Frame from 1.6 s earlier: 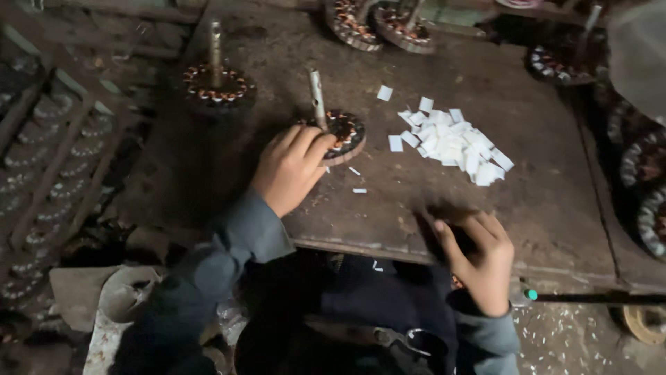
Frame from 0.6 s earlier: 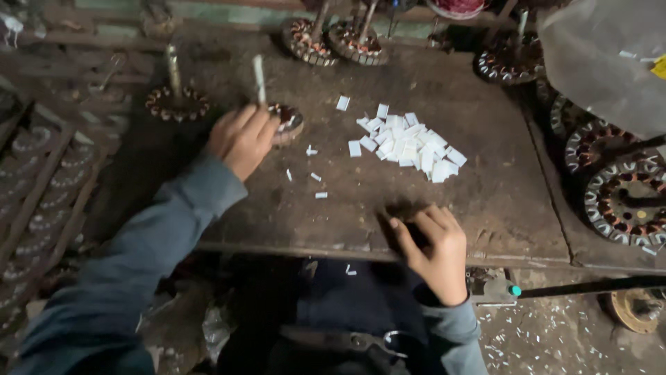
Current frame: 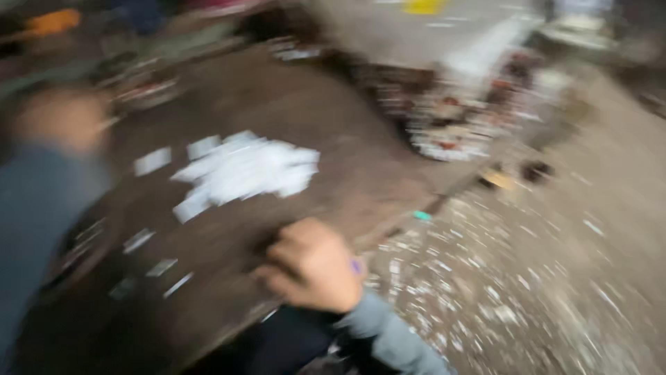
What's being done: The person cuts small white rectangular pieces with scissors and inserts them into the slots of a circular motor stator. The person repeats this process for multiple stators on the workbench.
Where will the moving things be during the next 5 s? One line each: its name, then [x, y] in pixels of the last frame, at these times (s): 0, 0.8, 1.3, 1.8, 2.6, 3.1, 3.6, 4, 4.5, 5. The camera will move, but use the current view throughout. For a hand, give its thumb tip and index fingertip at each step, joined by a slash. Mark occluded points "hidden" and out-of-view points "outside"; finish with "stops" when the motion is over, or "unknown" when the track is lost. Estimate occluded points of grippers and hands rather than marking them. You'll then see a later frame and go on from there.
copper-wound stator with shaft: [111, 115] [152, 98] [182, 274] [187, 266] [139, 290] stops
large metal scissors: [321, 366] [321, 366] [321, 366] [321, 366] [354, 349] [349, 296] [333, 303] [337, 296] [327, 272] [305, 269]
small white insulation piece: hidden hidden hidden hidden hidden hidden hidden hidden [222, 236] [252, 238]
left hand: [189, 87]/[184, 85] [153, 117]/[142, 97] [157, 285]/[133, 263] [132, 266]/[130, 258] [277, 146]/[280, 142] [275, 166]/[265, 150] [278, 189]/[268, 185] [213, 225]/[194, 225] [233, 245]/[227, 222] [254, 253]/[250, 237]
right hand: [266, 279]/[281, 265] [291, 235]/[311, 227] [262, 252]/[279, 243] [377, 336]/[371, 321] [389, 355]/[385, 348] [360, 350]/[347, 319] [332, 341]/[329, 321] [329, 330]/[338, 320] [330, 326]/[330, 274] [302, 313]/[318, 297]

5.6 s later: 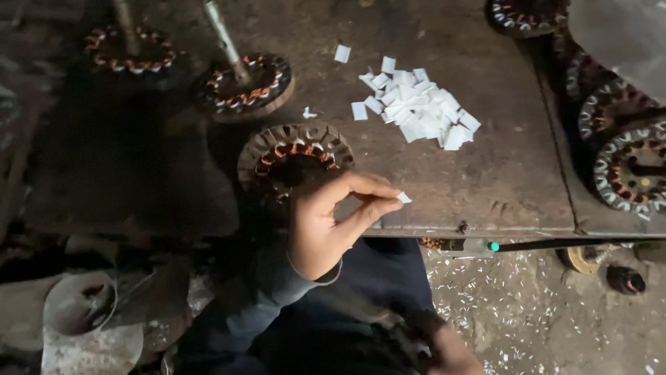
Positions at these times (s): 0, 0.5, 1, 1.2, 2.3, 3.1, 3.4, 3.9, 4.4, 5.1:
copper-wound stator with shaft: [246, 86] [246, 86] [246, 86] [246, 86] [246, 86] [246, 86] [246, 86] [246, 86] [230, 157] [217, 167]
copper-wound stator with shaft: [295, 169] [295, 169] [295, 169] [295, 169] [336, 194] [338, 252] [346, 273] [351, 199] [310, 172] [309, 159]
large metal scissors: [387, 321] [352, 317] stops
small white insulation piece: [404, 197] [367, 191] [344, 225] [315, 235] hidden [354, 241] [360, 263] hidden hidden hidden
left hand: [388, 205]/[388, 194] [354, 203]/[355, 186] [341, 232]/[324, 234] [317, 232]/[302, 234] [322, 211]/[331, 176] [340, 262]/[337, 239] [346, 284]/[345, 259] [264, 147]/[245, 109] [236, 204]/[249, 182] [284, 223]/[254, 202]
right hand: [404, 345]/[410, 314] [376, 209]/[378, 197] [354, 227]/[350, 223] [318, 249]/[323, 233] [352, 208]/[362, 201] [364, 242]/[377, 230] [366, 267]/[384, 250] [389, 203]/[398, 185] [344, 132]/[338, 127] [365, 187]/[384, 135]

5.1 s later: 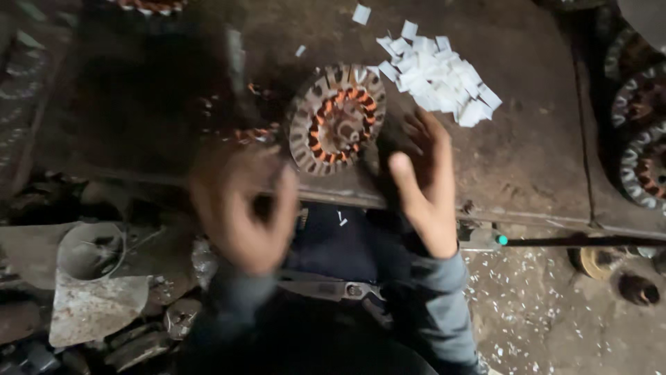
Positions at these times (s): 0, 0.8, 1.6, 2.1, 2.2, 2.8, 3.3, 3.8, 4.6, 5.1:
copper-wound stator with shaft: [245, 115] [276, 45] [319, 52] stops
copper-wound stator with shaft: [338, 120] [353, 149] [341, 109] stops
large metal scissors: [354, 291] [354, 291] [354, 291] [354, 291] [369, 304] [438, 271] [406, 251] [401, 257] [410, 256] [438, 250]
small white insulation piece: hidden hidden hidden hidden hidden [447, 120] [427, 157] [421, 200] [441, 212] [368, 129]
left hand: [304, 184]/[277, 156] [278, 77]/[266, 41] [257, 151]/[252, 134] [444, 122]/[443, 100] [440, 116]/[443, 110] [443, 129]/[455, 113] [413, 195]/[427, 160] [416, 195]/[423, 185] [435, 207]/[437, 199] [425, 170]/[449, 145]
right hand: [392, 159]/[419, 108] [327, 198]/[364, 119] [338, 227]/[394, 176] [409, 337]/[400, 306] [412, 345]/[408, 325] [398, 315]/[392, 287] [380, 301]/[377, 278] [361, 292]/[379, 289] [376, 272]/[381, 274] [388, 274]/[395, 278]

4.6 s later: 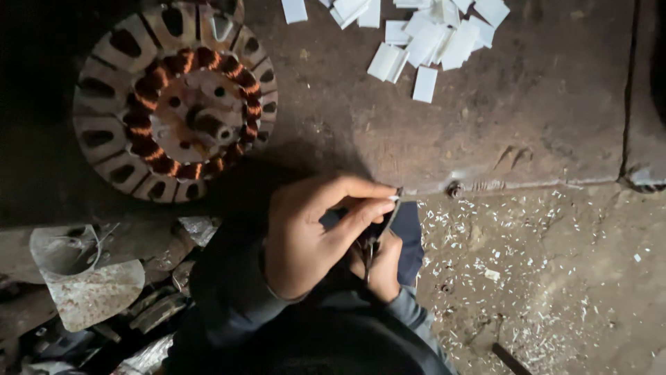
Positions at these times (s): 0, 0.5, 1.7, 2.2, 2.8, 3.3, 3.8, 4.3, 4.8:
large metal scissors: [371, 242] [400, 234] [371, 247] [371, 244] [390, 237] [392, 242] [383, 243] [380, 239] [389, 235]
small white insulation piece: [394, 197] [271, 100] stops
small white insulation piece: [425, 84] [425, 84] [384, 201] [388, 195] hidden hidden [328, 175] stops
small white insulation piece: hidden hidden hidden hidden hidden [404, 103] [396, 210] [396, 202] hidden
left hand: [379, 203]/[382, 190] [364, 145]/[391, 101] [372, 196]/[373, 182] [376, 199]/[378, 188] [371, 75]/[382, 44] [411, 97]/[411, 84] [394, 208]/[397, 196] [385, 199]/[389, 188] [385, 75]/[389, 70]
right hand: [351, 238]/[357, 239] [362, 242]/[371, 244] [342, 241]/[355, 238] [349, 236]/[356, 238] [357, 233]/[365, 234] [356, 249]/[367, 231] [353, 249]/[359, 237] [356, 243]/[367, 247] [355, 233]/[367, 239]

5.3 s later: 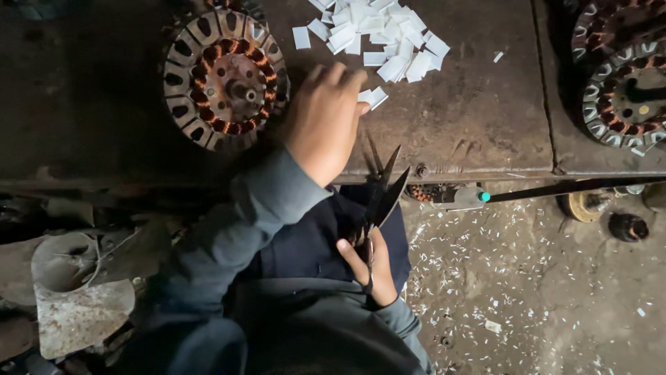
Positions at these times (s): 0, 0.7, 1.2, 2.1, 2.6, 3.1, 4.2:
small white insulation piece: [364, 99] [373, 176] [376, 177] [318, 126] stops
small white insulation piece: [378, 97] [378, 97] [378, 97] [403, 175] [383, 170] [379, 173] hidden
left hand: [362, 103]/[362, 78] [372, 175]/[376, 156] [378, 176]/[381, 161] [377, 184]/[394, 170] [370, 173]/[373, 164] [369, 181]/[372, 168] [408, 115]/[413, 109]
right hand: [340, 242]/[349, 235] [334, 245]/[345, 235] [339, 240]/[349, 246] [340, 244]/[353, 235] [338, 242]/[347, 235] [340, 244]/[349, 249] [348, 238]/[359, 231]

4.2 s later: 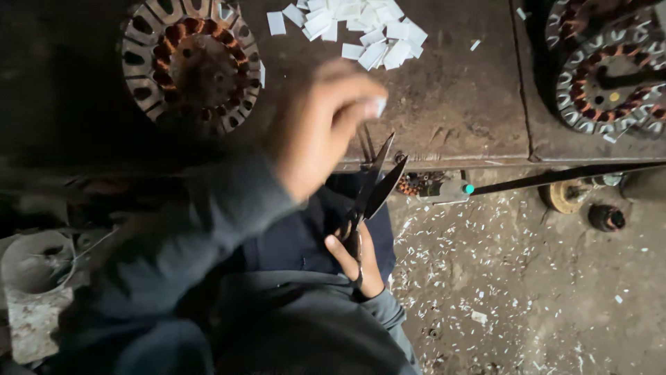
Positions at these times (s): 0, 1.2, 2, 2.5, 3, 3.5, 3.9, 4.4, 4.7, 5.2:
small white insulation piece: [379, 105] [361, 162] [356, 169] [325, 138] [288, 103] stops
small white insulation piece: hidden hidden hidden hidden hidden hidden hidden hidden [385, 49] [360, 150]
left hand: [374, 105]/[378, 99] [362, 166]/[360, 156] [357, 179]/[357, 171] [274, 114]/[291, 91] [295, 210]/[302, 195] [296, 206]/[307, 190] [288, 114]/[309, 72] [388, 35]/[394, 35] [383, 46]/[397, 43] [364, 154]/[366, 142]
right hand: [328, 237]/[339, 231] [328, 239]/[331, 235] [321, 235]/[324, 226] [322, 234]/[338, 244] [323, 237]/[337, 243] [323, 238]/[324, 223] [322, 231]/[337, 239] [326, 229]/[336, 231] [327, 228]/[338, 229] [321, 237]/[332, 234]

